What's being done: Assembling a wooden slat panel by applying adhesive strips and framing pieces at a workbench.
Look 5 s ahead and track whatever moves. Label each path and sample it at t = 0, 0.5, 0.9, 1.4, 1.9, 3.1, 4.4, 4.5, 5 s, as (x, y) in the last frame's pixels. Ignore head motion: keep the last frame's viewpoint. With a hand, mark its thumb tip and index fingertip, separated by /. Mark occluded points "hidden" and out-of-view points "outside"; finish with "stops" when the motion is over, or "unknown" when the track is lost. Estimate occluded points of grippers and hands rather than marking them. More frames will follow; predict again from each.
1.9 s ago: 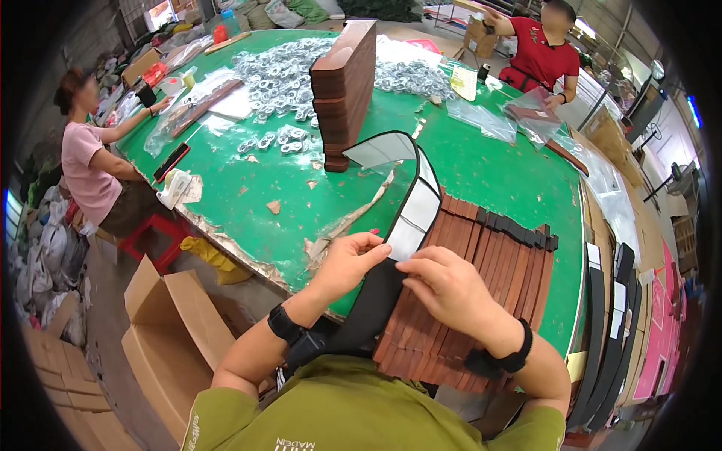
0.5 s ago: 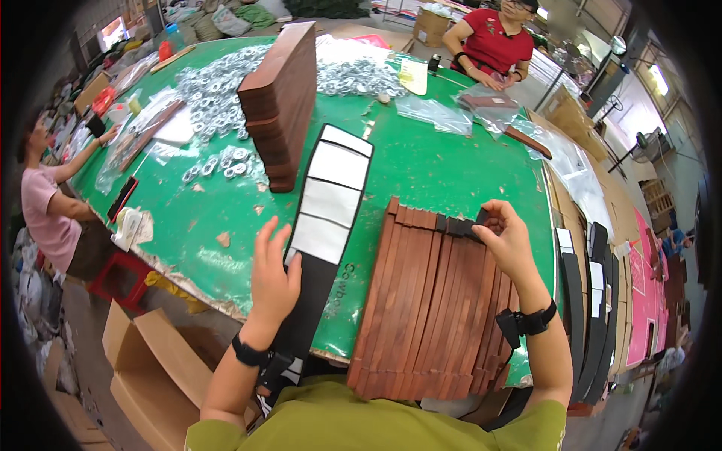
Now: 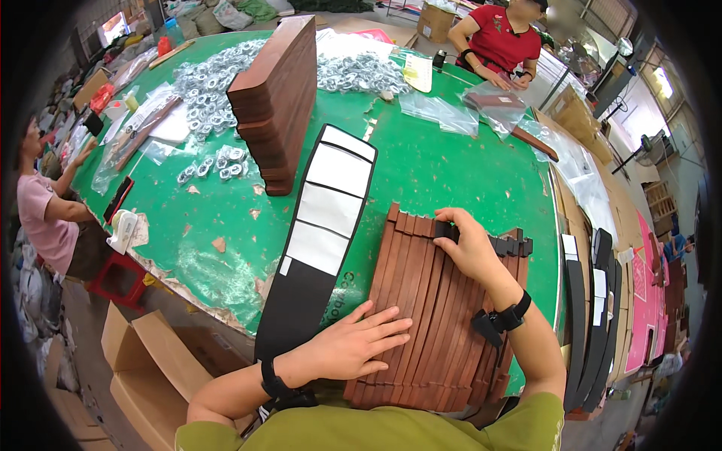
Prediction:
long black foam pad strip with white backing: (310, 267) (310, 267) (310, 267) (310, 267) (310, 267) (356, 279) (330, 260) stops
small black foam pad: hidden hidden hidden hidden hidden hidden (424, 214) (438, 220) (437, 230)
left hand: (383, 366)/(405, 336) (383, 366)/(406, 338) (384, 366)/(407, 338) (384, 364)/(406, 337) (387, 356)/(409, 328) (348, 259)/(347, 233) (392, 354)/(408, 312) stops
right hand: (437, 242)/(440, 218) (434, 241)/(442, 219) (434, 240)/(440, 219) (435, 241)/(439, 221) (441, 239)/(438, 216) (362, 293)/(352, 278) (431, 229)/(432, 205) (434, 233)/(435, 210) (434, 240)/(434, 217)

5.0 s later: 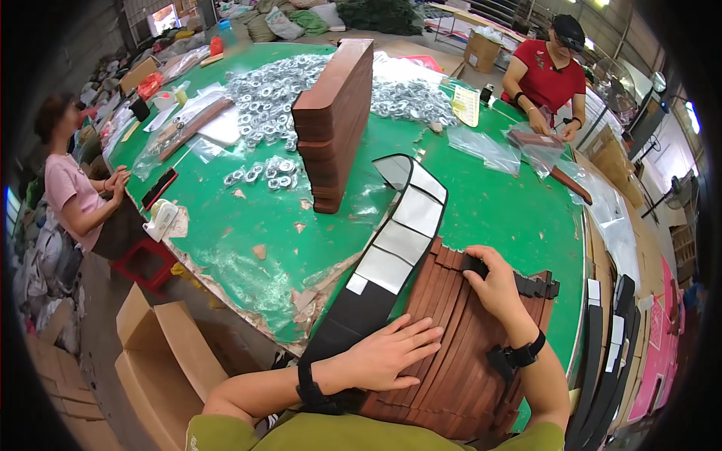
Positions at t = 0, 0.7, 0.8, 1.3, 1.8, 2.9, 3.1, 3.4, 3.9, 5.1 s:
long black foam pad strip with white backing: (376, 284) (376, 284) (376, 284) (376, 284) (377, 284) (348, 265) (348, 265) (348, 265) (348, 265) (380, 281)
small black foam pad: hidden hidden hidden hidden hidden (482, 250) (466, 252) (459, 261) (459, 260) (458, 267)
right hand: (467, 274)/(470, 251) (466, 273)/(468, 252) (466, 273)/(468, 253) (464, 273)/(465, 251) (443, 289)/(438, 267) (471, 259)/(479, 242) (465, 264)/(466, 241) (458, 272)/(458, 248) (458, 272)/(458, 244) (400, 314)/(392, 295)

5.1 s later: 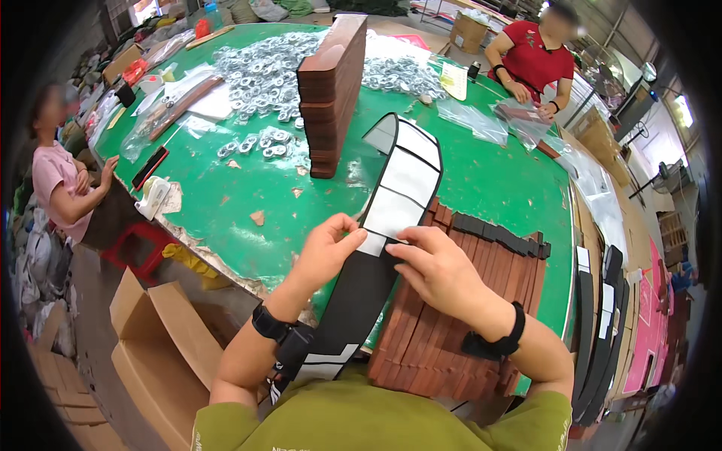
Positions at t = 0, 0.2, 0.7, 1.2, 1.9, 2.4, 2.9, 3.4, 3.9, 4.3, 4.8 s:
long black foam pad strip with white backing: (381, 240) (385, 244) (352, 231) (347, 231) (347, 231) (347, 231) (354, 230) (382, 246) (360, 226) stops
small black foam pad: (391, 245) (394, 259) (444, 227) (452, 220) (451, 221) (451, 220) (452, 220) (454, 219) hidden hidden hidden
small black foam pad: hidden hidden hidden hidden hidden hidden hidden (397, 259) (463, 206) (448, 206) (440, 215)
left hand: (362, 232)/(359, 231) (364, 239)/(367, 246) (327, 232)/(317, 208) (416, 336)/(429, 296) (418, 335)/(430, 296) (408, 318)/(422, 277) (346, 235)/(344, 224) (366, 239)/(380, 236) (369, 250)/(363, 211) (412, 325)/(427, 289) unknown
right hand: (404, 269)/(396, 249) (402, 268)/(396, 246) (435, 236)/(447, 221) (449, 232)/(450, 210) (448, 230)/(449, 211) (449, 237)/(450, 201) (439, 242)/(428, 219) (406, 268)/(401, 254) (450, 218)/(460, 204) (444, 223)/(448, 199) (440, 230)/(441, 208)

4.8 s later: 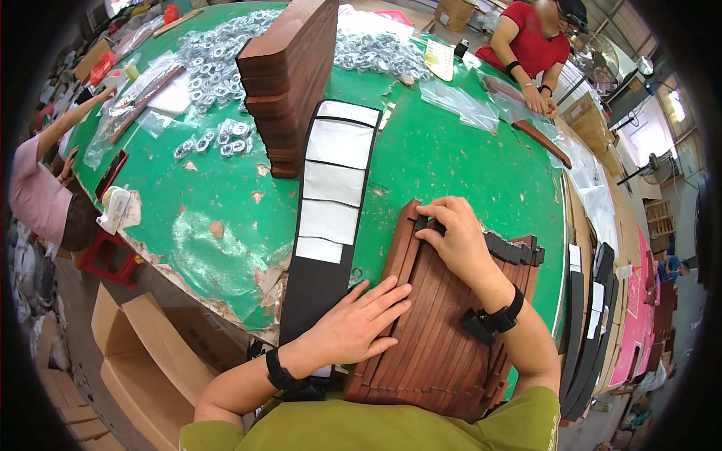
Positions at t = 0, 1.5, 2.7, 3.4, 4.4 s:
right hand: (422, 236)/(423, 210) (419, 236)/(423, 205) (399, 272)/(403, 261) (411, 220)/(411, 193) (402, 222)/(403, 193)

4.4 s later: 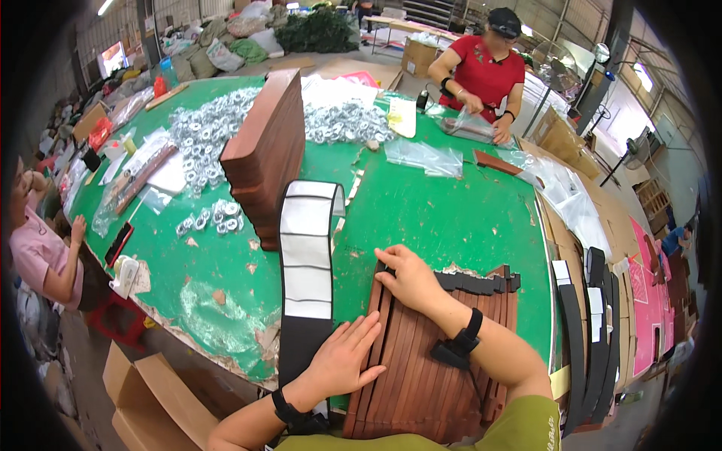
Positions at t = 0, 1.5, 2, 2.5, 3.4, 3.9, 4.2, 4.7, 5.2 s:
right hand: (378, 277)/(376, 251) (452, 221)/(476, 187) (460, 226)/(476, 196) unknown

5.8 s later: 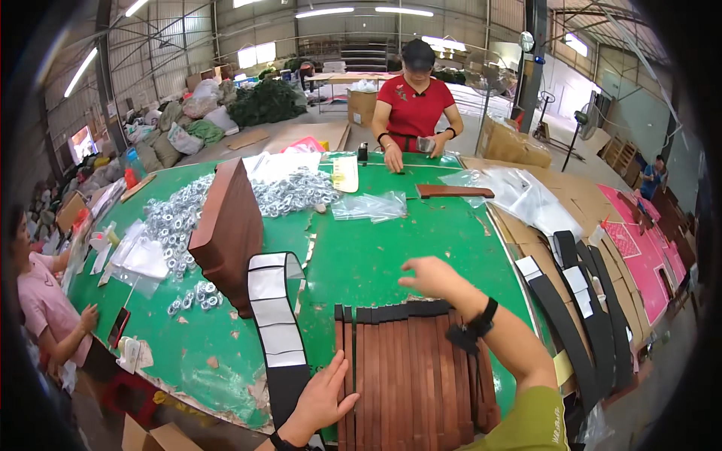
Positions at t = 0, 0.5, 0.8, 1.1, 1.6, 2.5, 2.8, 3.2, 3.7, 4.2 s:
brown wooden slat with black tip: (483, 366) (483, 366) (483, 366) (483, 366) (483, 366) (496, 366) (488, 355) (487, 361) (499, 345) (484, 279)
left hand: (359, 397)/(346, 362) (356, 387)/(343, 352) (356, 387)/(343, 354) (353, 387)/(343, 352) (348, 392)/(339, 355) (355, 405)/(348, 370) (320, 385)/(305, 351) (372, 433)/(375, 404) (366, 437)/(371, 407) (364, 438)/(369, 410)
right hand: (405, 279)/(411, 263) (415, 369)/(414, 348) (413, 385)/(412, 360) (423, 345)/(426, 309) (449, 298)/(446, 272) (443, 311)/(447, 279) (475, 350)/(481, 342) (478, 354)/(476, 349) (497, 335)/(500, 337) (470, 280)/(469, 278)

